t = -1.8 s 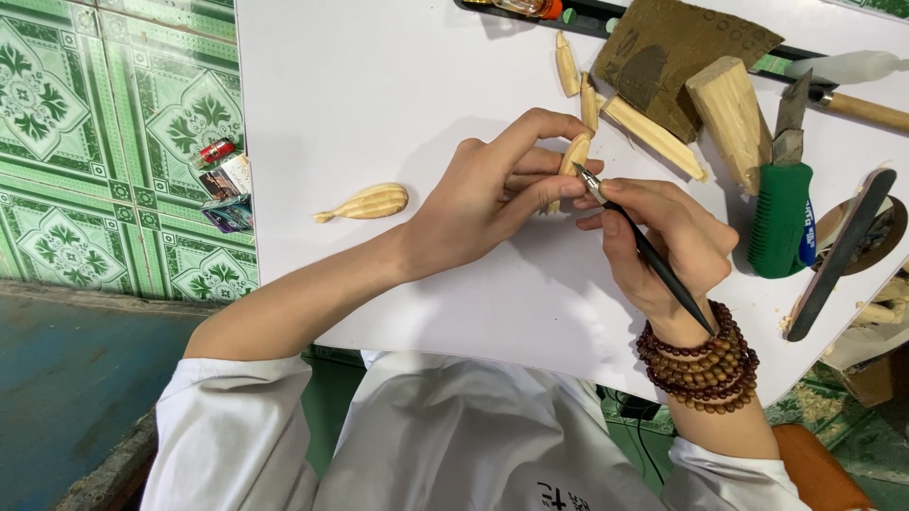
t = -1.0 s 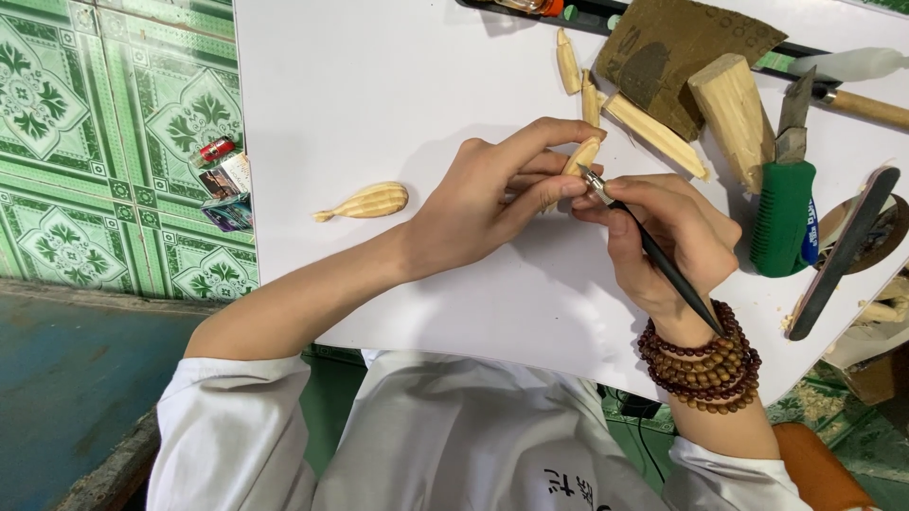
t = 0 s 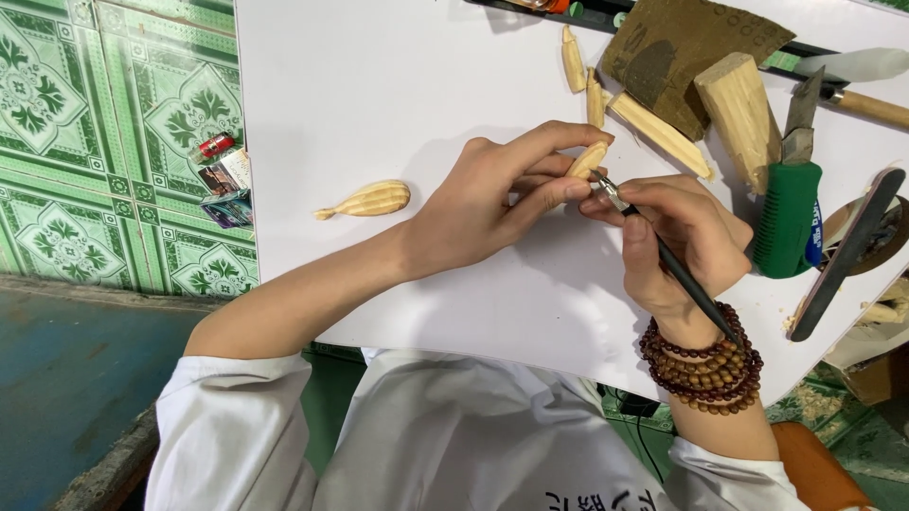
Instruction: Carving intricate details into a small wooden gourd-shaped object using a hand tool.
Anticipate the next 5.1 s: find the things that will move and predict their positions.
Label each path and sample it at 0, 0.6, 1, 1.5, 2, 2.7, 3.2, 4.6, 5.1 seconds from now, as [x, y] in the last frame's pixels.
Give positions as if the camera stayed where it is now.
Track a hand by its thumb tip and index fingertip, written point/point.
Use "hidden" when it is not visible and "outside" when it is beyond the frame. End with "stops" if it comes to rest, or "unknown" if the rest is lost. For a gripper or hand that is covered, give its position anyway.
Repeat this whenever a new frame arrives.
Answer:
black-handled carving knife: [665, 255] [699, 246] [688, 237] [683, 234] [675, 233] [674, 233] [674, 235] [678, 238] [669, 244]
slender wooden gourd carving: [582, 168] [563, 165] [572, 169] stops
left hand: [580, 189]/[600, 142] [535, 156]/[590, 145] [561, 161]/[567, 157] [566, 169]/[563, 151] [560, 158]/[547, 170] [554, 159]/[544, 171] [558, 160]/[544, 174] [527, 150]/[536, 183] [532, 154]/[537, 183]
right hand: [637, 215]/[631, 190] [638, 186]/[623, 180] [605, 183]/[609, 177] [601, 181]/[603, 171] [594, 180]/[596, 172] [596, 179]/[598, 174] [593, 182]/[596, 178] [591, 183]/[604, 179] [596, 187]/[600, 184]

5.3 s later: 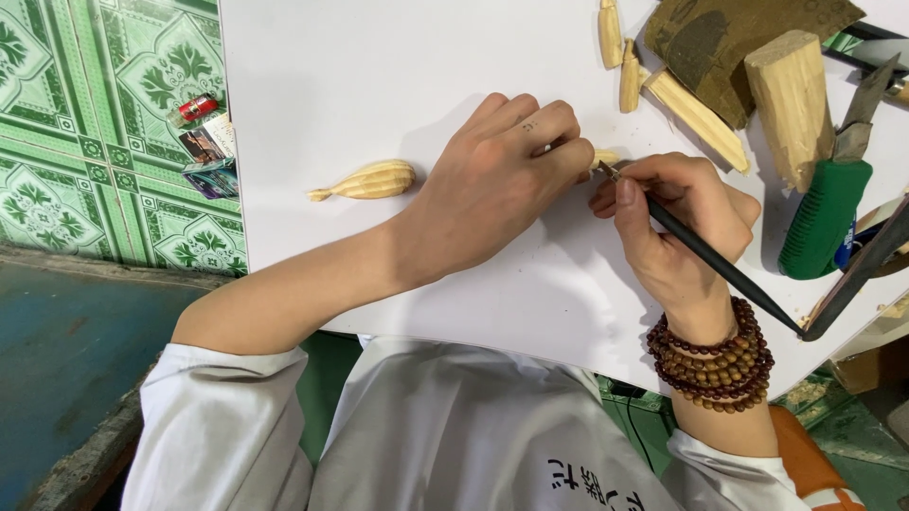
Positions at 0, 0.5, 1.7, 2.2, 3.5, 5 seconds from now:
black-handled carving knife: [700, 246] [702, 247] [698, 242] [692, 247] [692, 251] [684, 253]
left hand: [557, 135]/[558, 171] [551, 132]/[554, 173] [575, 157]/[568, 164] [549, 138]/[544, 175] stops
right hand: [624, 181]/[627, 173] [624, 176]/[627, 172] [618, 173]/[624, 172] [607, 177]/[616, 168] [615, 181]/[625, 202] [611, 188]/[625, 205]

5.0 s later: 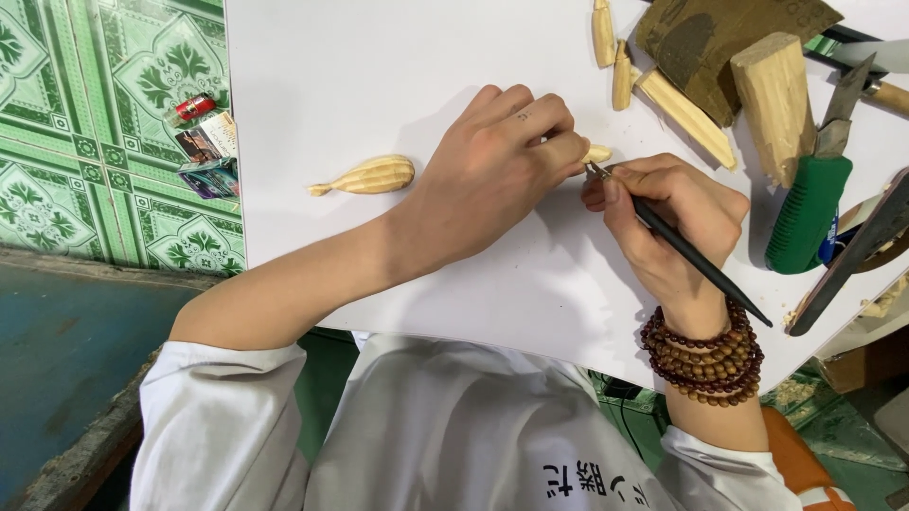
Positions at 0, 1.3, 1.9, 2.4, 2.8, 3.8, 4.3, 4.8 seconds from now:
black-handled carving knife: [677, 243] [702, 235] [674, 242] [669, 242] [662, 247] [665, 250] stops
left hand: [547, 131]/[550, 170] [579, 139]/[556, 164] [553, 128]/[552, 163] [559, 129]/[551, 165] [554, 129]/[550, 165] [568, 133]/[549, 168] [573, 135]/[550, 166] [576, 143]/[554, 164]
right hand: [608, 180]/[621, 198] [625, 176]/[633, 176] [630, 179]/[635, 200] [631, 177]/[638, 210] [625, 184]/[630, 212] stops

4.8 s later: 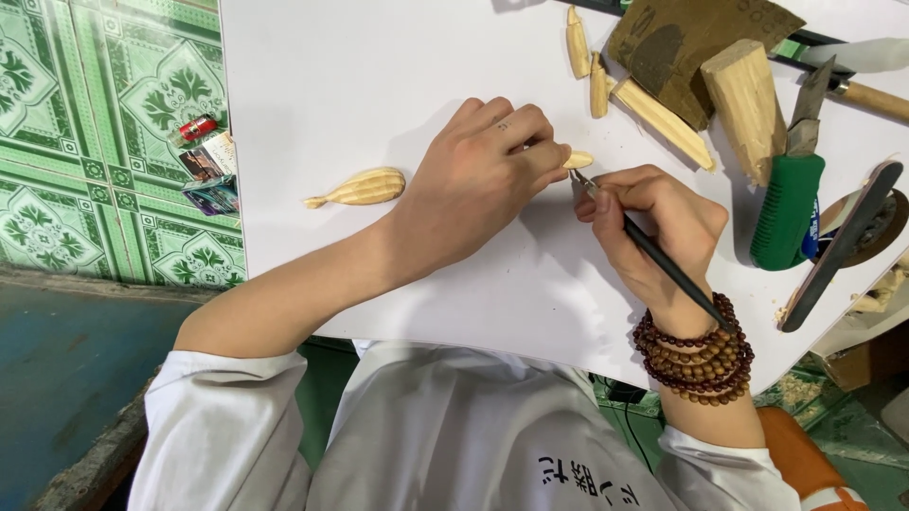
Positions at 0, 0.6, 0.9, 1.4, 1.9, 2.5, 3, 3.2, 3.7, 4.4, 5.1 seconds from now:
black-handled carving knife: [652, 250] [654, 242] [658, 244] [654, 246] [656, 232] [700, 222] [686, 224] [710, 205] [689, 221] [711, 224] [655, 245]
slender wooden gourd carving: [575, 160] [576, 162] [576, 162] [575, 160] [567, 156] [568, 149] [571, 160] [564, 162] [567, 173] [555, 152] [586, 163]
left hand: [558, 150]/[539, 170] [558, 143]/[529, 175] [558, 143]/[528, 175] [559, 153]/[540, 170] [563, 167]/[557, 152] [561, 136]/[563, 119] [559, 156]/[566, 149] [549, 163]/[557, 159] [559, 166]/[561, 167] [549, 187]/[529, 163] [554, 168]/[548, 154]
right hand: [604, 191]/[613, 211] [612, 181]/[617, 203] [615, 182]/[621, 209] [608, 187]/[612, 207] [620, 180]/[631, 161] [668, 160]/[656, 139] [640, 168]/[641, 150] [632, 164]/[627, 162] [607, 184]/[602, 183] [616, 187]/[612, 183] [582, 185]/[591, 179]

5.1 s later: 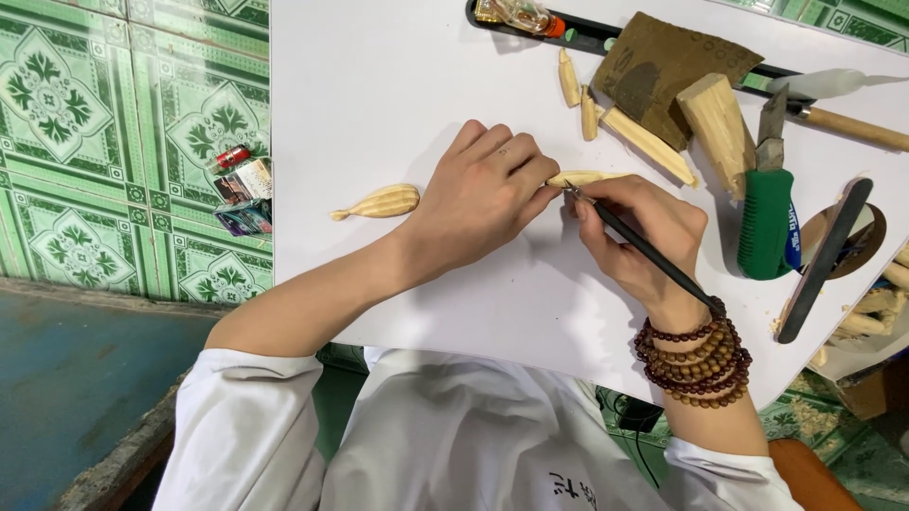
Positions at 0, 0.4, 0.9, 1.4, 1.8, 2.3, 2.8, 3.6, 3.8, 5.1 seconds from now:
black-handled carving knife: [643, 247] [642, 242] [641, 244] [644, 245] [638, 244] [641, 249] [655, 246] [705, 251] [703, 238] [674, 238]
left hand: [553, 184]/[548, 171] [552, 184]/[543, 176] [554, 182]/[543, 176] [553, 183]/[544, 178] [551, 183]/[542, 179] [552, 182]/[541, 179] [554, 182]/[541, 178] [561, 161]/[587, 163] [566, 169]/[560, 175] [569, 179]/[544, 183]
right hand: [577, 195]/[584, 191] [574, 187]/[580, 190] [575, 187]/[580, 189] [574, 190]/[579, 192] [570, 189]/[577, 191] [576, 191]/[580, 195] [585, 193]/[590, 197] [630, 199]/[624, 198] [622, 187]/[621, 187] [604, 187]/[608, 182]

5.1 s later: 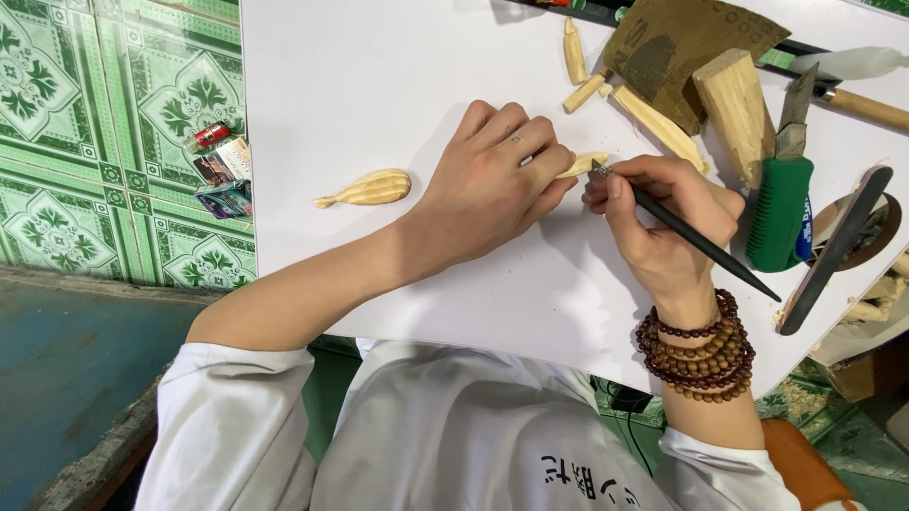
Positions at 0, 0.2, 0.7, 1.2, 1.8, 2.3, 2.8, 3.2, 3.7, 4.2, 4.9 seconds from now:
black-handled carving knife: [686, 231] [680, 232] [677, 234] [670, 238] [670, 238] [671, 240] [671, 242] [682, 238] [675, 239] stops
left hand: [573, 165]/[546, 169] [572, 165]/[546, 167] [574, 162]/[546, 169] [573, 163]/[545, 168] [574, 162]/[544, 170] [573, 164]/[547, 170] [572, 165]/[547, 171] [568, 166]/[555, 160] [575, 161]/[569, 161] stops

